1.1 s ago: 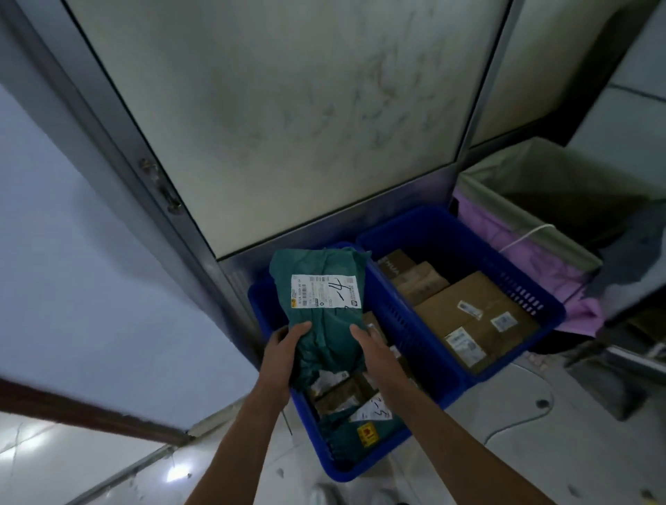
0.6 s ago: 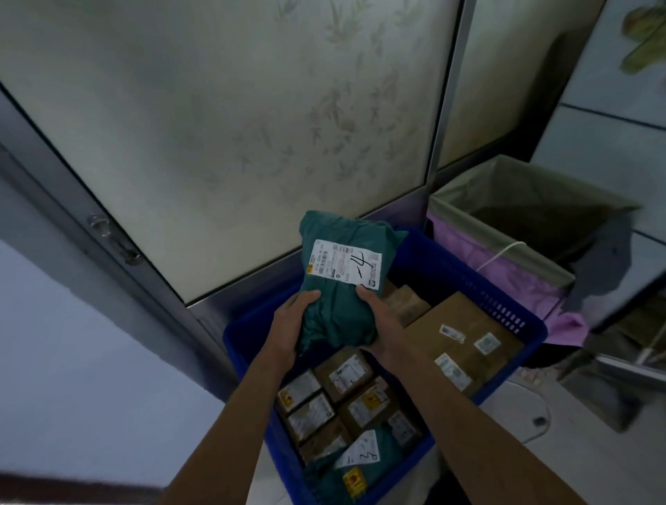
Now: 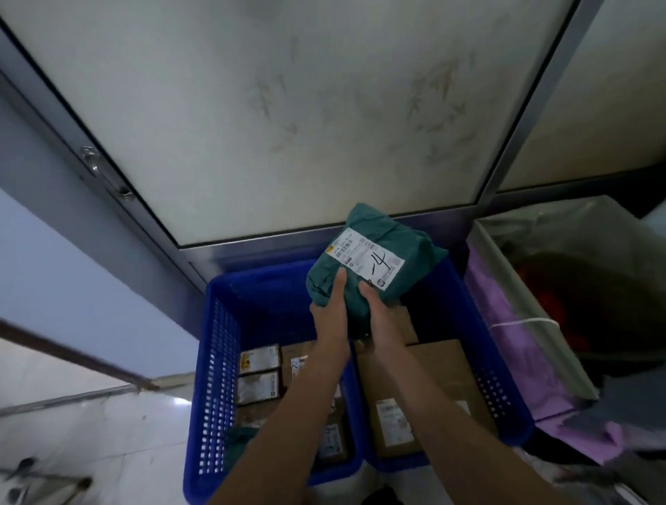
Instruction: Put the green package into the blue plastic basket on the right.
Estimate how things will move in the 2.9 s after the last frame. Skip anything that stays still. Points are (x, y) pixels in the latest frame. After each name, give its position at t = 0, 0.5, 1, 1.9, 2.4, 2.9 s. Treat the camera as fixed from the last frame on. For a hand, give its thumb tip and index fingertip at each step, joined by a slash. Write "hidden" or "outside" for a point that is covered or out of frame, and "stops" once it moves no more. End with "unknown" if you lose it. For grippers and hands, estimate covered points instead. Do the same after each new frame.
green plastic mailer package with white label: (371, 260) (359, 280) (416, 257) (382, 283) (375, 290) (374, 290)
left hand: (347, 273)/(340, 282) (330, 279)/(327, 280) (369, 235)/(349, 262) (366, 281)/(351, 288) (359, 296)/(343, 284) (360, 303)/(348, 289)
right hand: (356, 287)/(358, 286) (427, 279)/(447, 279) (463, 255)/(457, 248) (408, 282)/(405, 279) (396, 291)/(394, 286) (396, 294)/(403, 294)

